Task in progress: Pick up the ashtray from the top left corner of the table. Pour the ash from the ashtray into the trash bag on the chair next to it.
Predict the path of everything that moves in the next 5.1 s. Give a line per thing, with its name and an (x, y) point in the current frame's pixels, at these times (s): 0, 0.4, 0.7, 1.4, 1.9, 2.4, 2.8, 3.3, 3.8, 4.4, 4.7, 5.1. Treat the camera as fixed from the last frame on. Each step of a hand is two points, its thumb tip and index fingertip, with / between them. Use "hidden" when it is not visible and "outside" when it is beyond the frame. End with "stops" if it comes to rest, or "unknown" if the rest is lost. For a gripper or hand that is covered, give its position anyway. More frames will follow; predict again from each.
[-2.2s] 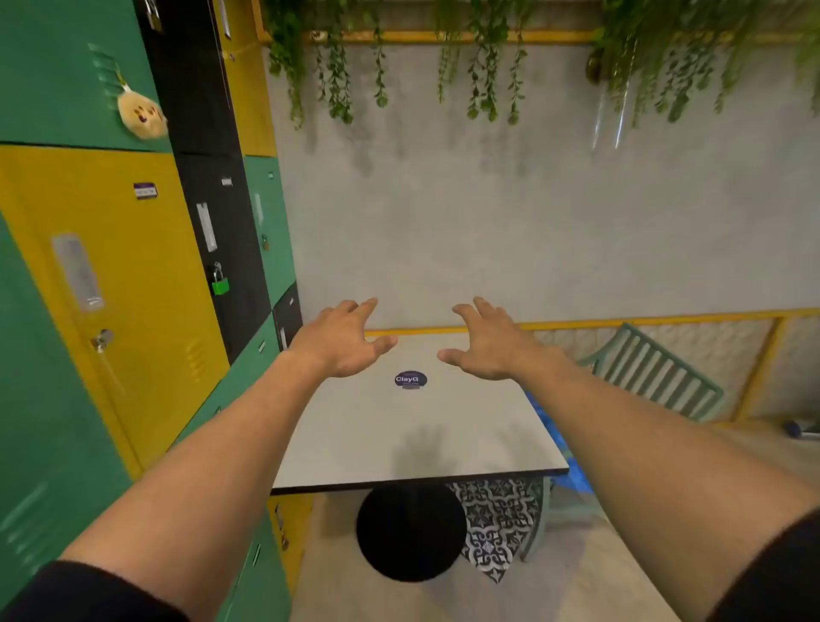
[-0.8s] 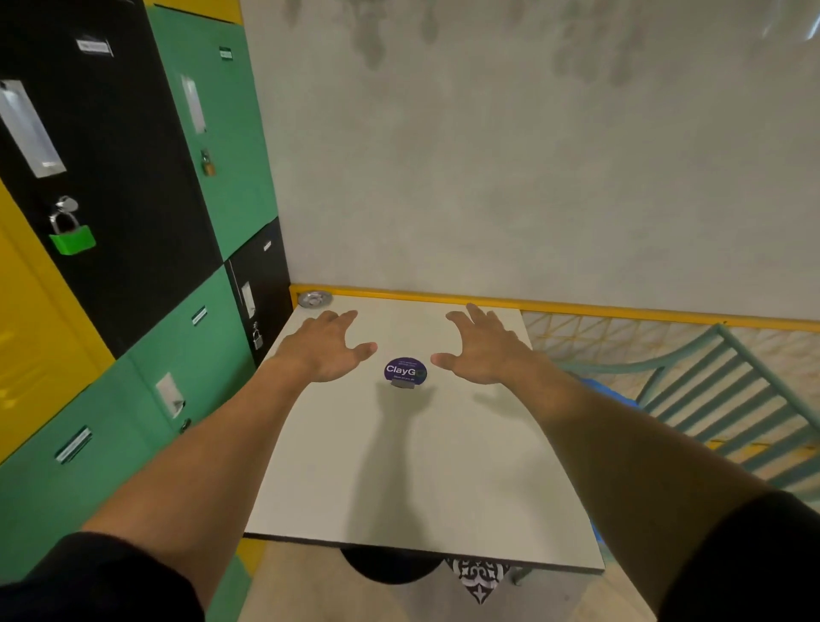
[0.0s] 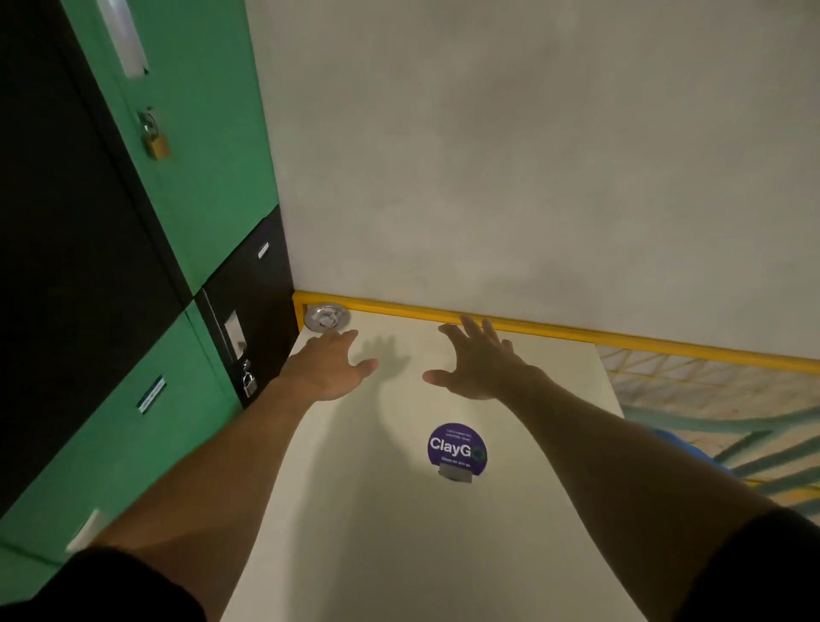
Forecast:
round metal ashtray: (327, 317) (327, 317) (327, 317) (327, 318) (328, 321) (332, 324) (341, 320) (368, 309) (416, 304) (513, 347) (570, 379) (653, 429)
left hand: (377, 360)/(354, 328) (359, 348)/(337, 332) (344, 339)/(321, 335) (315, 324)/(308, 327) (314, 326)/(307, 316) (317, 329)/(313, 315) (326, 327)/(322, 310) (351, 313)/(352, 296) (398, 308)/(405, 292) (494, 345)/(497, 326) (551, 378)/(555, 356) (631, 425)/(639, 402)
right hand: (423, 372)/(442, 323) (386, 358)/(399, 320) (371, 349)/(383, 316) (361, 373)/(370, 333) (357, 374)/(368, 331) (366, 364)/(369, 335) (380, 333)/(377, 333) (392, 302)/(395, 308) (448, 314)/(447, 310) (549, 359)/(546, 359) (613, 399)/(610, 399) (700, 455)/(690, 454)

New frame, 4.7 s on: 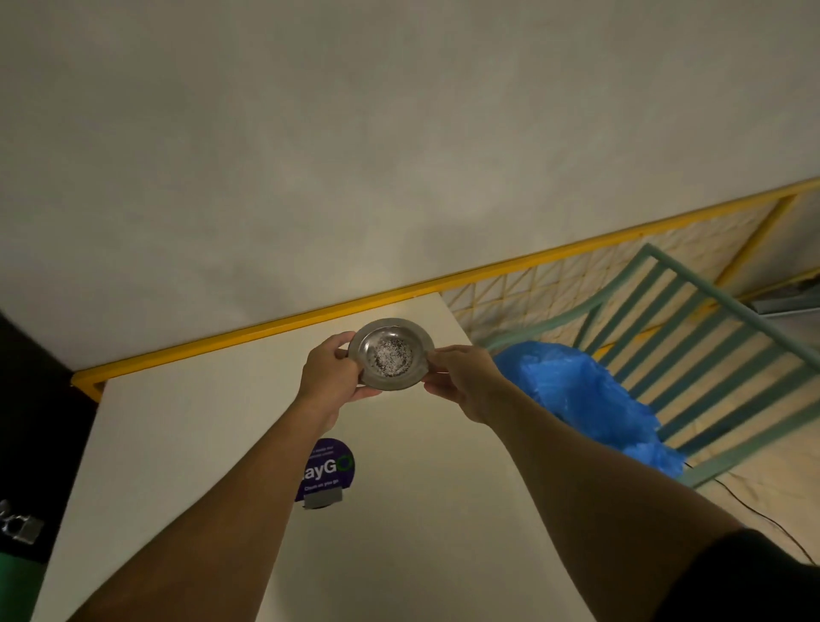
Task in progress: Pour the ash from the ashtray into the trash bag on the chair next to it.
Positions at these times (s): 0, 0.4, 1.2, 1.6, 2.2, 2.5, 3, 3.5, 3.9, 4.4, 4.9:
round metal ashtray: (391, 354) (492, 366) (579, 380) (590, 381) (598, 378) (607, 378) (607, 379) (601, 375) stops
left hand: (365, 364)/(366, 337) (461, 374)/(463, 347) (536, 379)/(534, 368) (537, 390)/(535, 393) stops
right hand: (433, 358)/(430, 359) (527, 375)/(520, 376) (606, 396)/(601, 396) (614, 396)/(612, 396) (620, 390)/(619, 393) (625, 387)/(622, 389) (622, 388)/(623, 393) (616, 386)/(618, 393) stops

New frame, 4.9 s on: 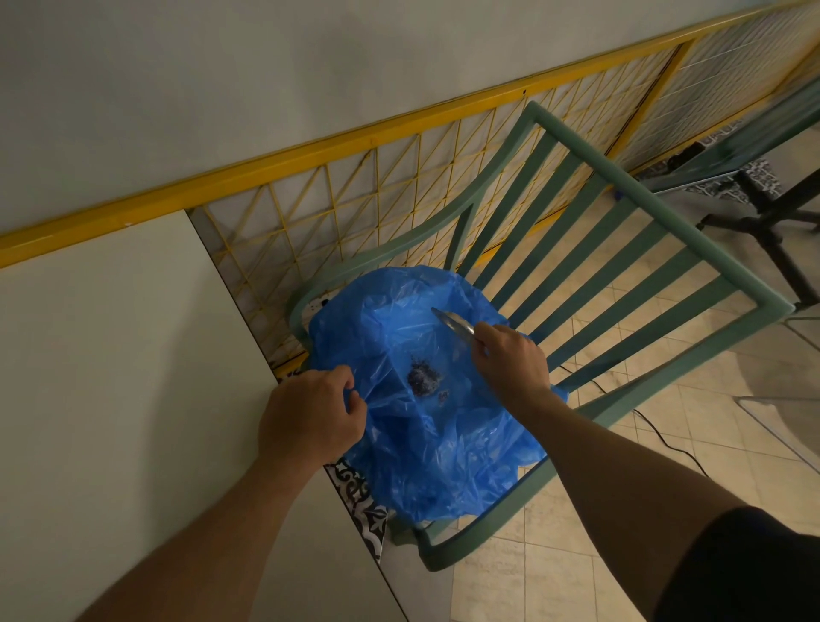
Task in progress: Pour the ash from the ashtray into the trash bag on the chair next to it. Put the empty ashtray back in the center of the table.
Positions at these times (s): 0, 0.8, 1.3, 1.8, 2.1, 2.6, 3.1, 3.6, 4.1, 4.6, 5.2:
round metal ashtray: (455, 324) (460, 325) (464, 329) (466, 329) (465, 333) (485, 334) (492, 328) (434, 362) (266, 526) outside outside
left hand: (356, 390)/(350, 390) (355, 390)/(350, 390) (354, 391)/(348, 391) (354, 392)/(348, 391) (354, 390)/(349, 389) (356, 390)/(351, 378) (355, 384)/(356, 365) (320, 404)/(321, 392) (123, 599)/(139, 568) outside outside
right hand: (480, 337)/(481, 344) (486, 337)/(485, 344) (489, 338)/(488, 350) (489, 336)/(489, 348) (488, 338)/(490, 353) (513, 347)/(507, 349) (520, 348)/(521, 350) (475, 384)/(475, 390) (320, 540)/(316, 543) outside outside

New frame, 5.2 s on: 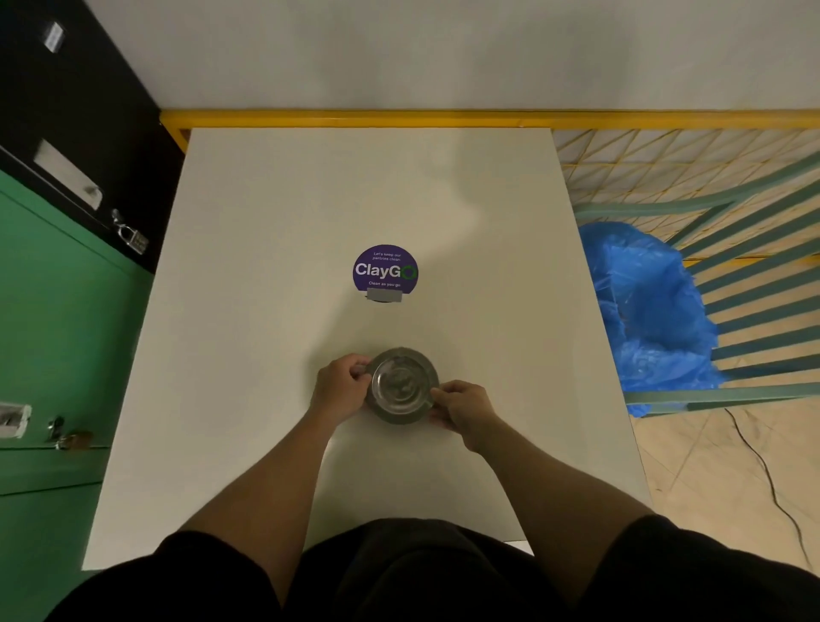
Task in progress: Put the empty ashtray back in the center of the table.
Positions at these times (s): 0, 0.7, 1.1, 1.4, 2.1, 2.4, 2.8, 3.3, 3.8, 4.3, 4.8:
round metal ashtray: (401, 385) (403, 385) (403, 386) (402, 388) (403, 392) (402, 393) (399, 393) (399, 392) (395, 381) (389, 336) (385, 280)
left hand: (365, 377)/(370, 365) (368, 398)/(362, 401) (378, 354)/(377, 345) (372, 370)/(379, 364) (368, 396)/(361, 396) (373, 408)/(364, 399) (370, 412)/(361, 403) (370, 414)/(359, 403) (364, 402)/(356, 393) (361, 350)/(352, 341) (359, 296)/(350, 288)
right hand: (430, 394)/(432, 396) (435, 356)/(440, 359) (441, 401)/(443, 404) (436, 400)/(435, 400) (441, 378)/(444, 379) (433, 409)/(438, 402) (426, 406)/(432, 399) (431, 410)/(436, 402) (426, 398)/(430, 388) (415, 350)/(422, 345) (413, 299)/(416, 293)

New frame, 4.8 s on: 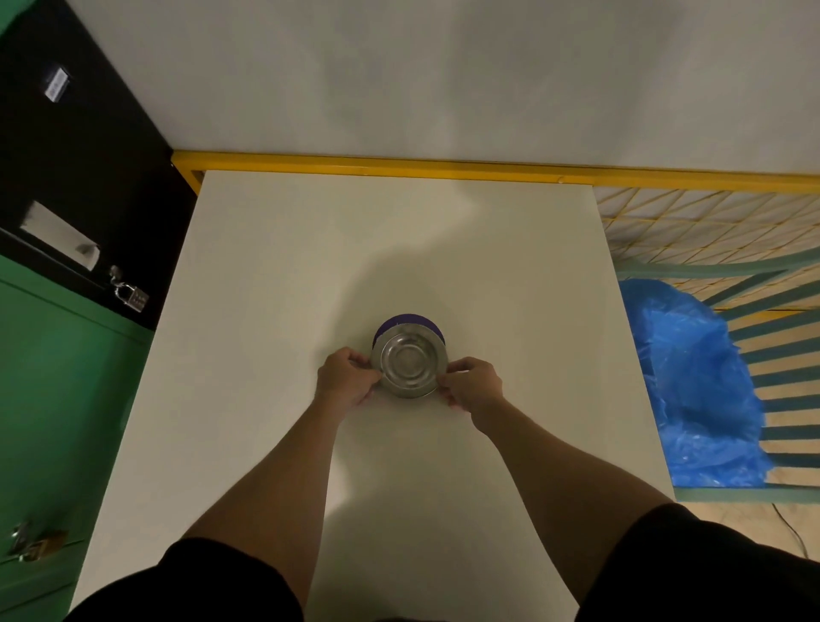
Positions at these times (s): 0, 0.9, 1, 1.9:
left hand: (378, 376)/(369, 366) (368, 348)/(373, 335) stops
right hand: (440, 383)/(444, 376) (447, 357)/(446, 348) stops

